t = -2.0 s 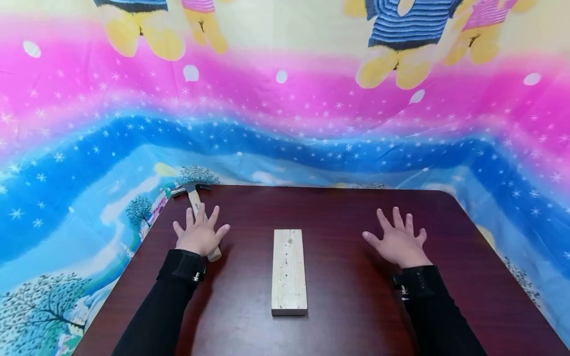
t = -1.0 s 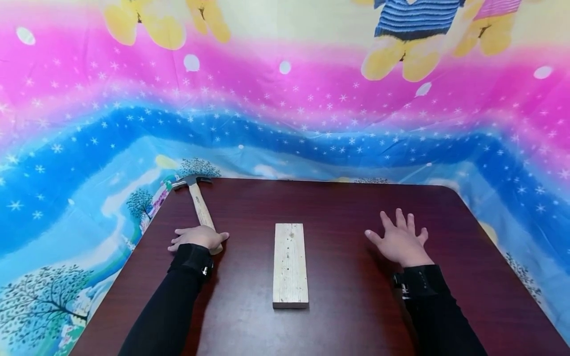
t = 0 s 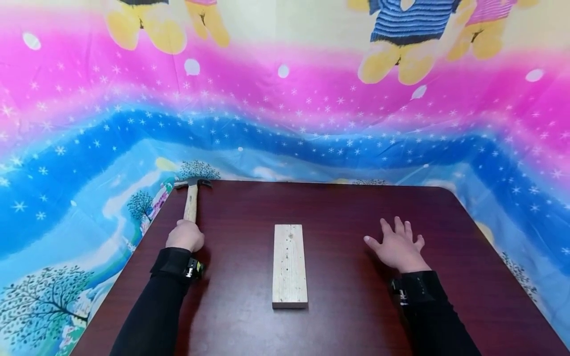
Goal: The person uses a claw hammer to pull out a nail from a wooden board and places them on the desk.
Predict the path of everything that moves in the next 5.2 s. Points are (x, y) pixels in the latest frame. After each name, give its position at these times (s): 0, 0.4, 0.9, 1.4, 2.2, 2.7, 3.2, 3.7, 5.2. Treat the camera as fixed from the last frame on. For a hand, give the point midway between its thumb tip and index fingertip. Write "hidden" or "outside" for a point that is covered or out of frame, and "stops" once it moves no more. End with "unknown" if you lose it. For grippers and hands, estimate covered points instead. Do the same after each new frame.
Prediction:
wooden-handled claw hammer: (191, 208) (194, 207) (195, 182) (222, 153) (287, 181) (312, 198) (322, 214) (331, 226) (365, 186)
left hand: (191, 233) (194, 233) (193, 213) (208, 196) (244, 208) (265, 213) (278, 222) (285, 228) (274, 250)
right hand: (376, 229) (382, 230) (376, 227) (373, 206) (357, 194) (340, 195) (327, 207) (318, 223) (355, 199)

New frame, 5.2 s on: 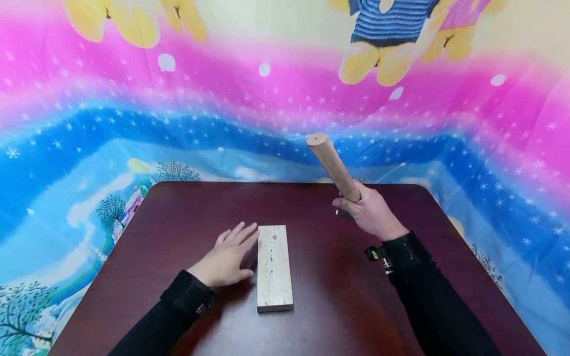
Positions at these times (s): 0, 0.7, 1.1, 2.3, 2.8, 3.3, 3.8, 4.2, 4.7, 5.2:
wooden-handled claw hammer: (347, 186) (339, 183) (322, 188) (271, 203) (268, 201) (268, 199) (284, 197) (283, 198) stops
pale wooden board: (274, 267) (280, 261) (287, 252) (287, 250) (285, 250) (286, 250) (288, 250) stops
left hand: (258, 253) (267, 259) (275, 251) (277, 252) (277, 250) (276, 249) (275, 248) (275, 250) (271, 256) (272, 257)
right hand: (338, 199) (330, 200) (315, 205) (274, 218) (269, 214) (267, 211) (280, 214) (278, 207) (261, 155) (253, 146)

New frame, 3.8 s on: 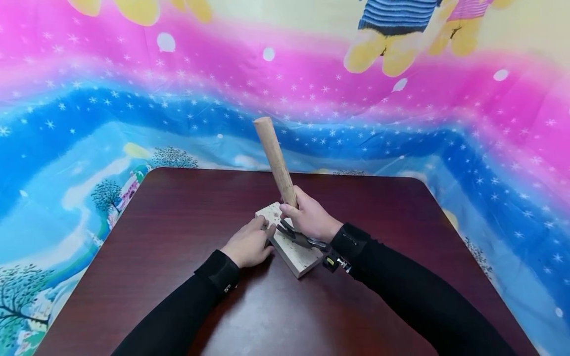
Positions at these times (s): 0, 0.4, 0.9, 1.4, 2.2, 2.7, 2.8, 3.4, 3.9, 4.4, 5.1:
wooden-handled claw hammer: (286, 187) (286, 188) (284, 190) (286, 191) (285, 190) (292, 190) (294, 191) (307, 194) (318, 198) (333, 203) (360, 214)
right hand: (282, 204) (281, 196) (266, 142) (259, 133) (262, 137) (276, 136) (278, 135) (306, 141) (324, 146) (353, 159) (416, 171)

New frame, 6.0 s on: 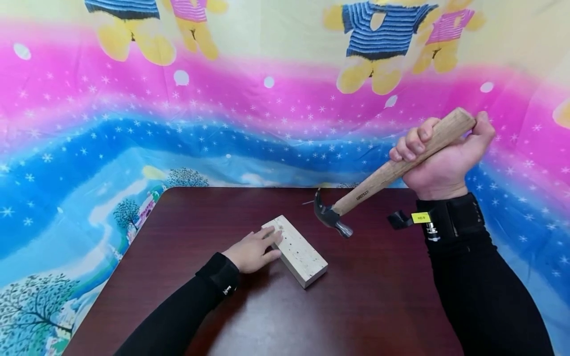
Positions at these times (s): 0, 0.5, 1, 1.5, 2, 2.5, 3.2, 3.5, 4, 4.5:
wooden-handled claw hammer: (376, 181) (370, 185) (367, 188) (366, 193) (361, 198) (362, 200) (370, 204) (370, 207) (367, 210) (366, 211)
small metal nail: (309, 203) (305, 208) (304, 213) (302, 218) (300, 210) (276, 193) (195, 259) (184, 275) stops
left hand: (280, 242) (301, 208) (305, 215) (304, 221) (301, 210) (278, 199) (194, 263) (180, 277) (181, 281) (183, 283)
right hand: (452, 124) (437, 127) (434, 130) (434, 133) (417, 139) (405, 144) (409, 151) (410, 154) (405, 156) (402, 158)

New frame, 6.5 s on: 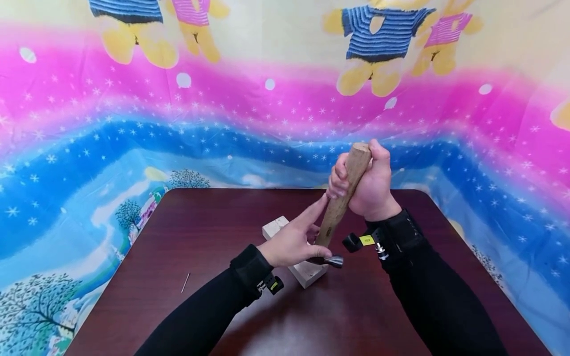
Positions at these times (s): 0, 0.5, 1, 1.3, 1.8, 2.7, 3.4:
wooden-handled claw hammer: (335, 213) (327, 215) (311, 218) (285, 223) (257, 238) (239, 268) (239, 279)
left hand: (328, 224) (321, 221) (305, 224) (280, 222) (252, 231) (237, 253) (240, 267)
right hand: (359, 162) (350, 162) (339, 145) (351, 159) (369, 167) (379, 169) (381, 177)

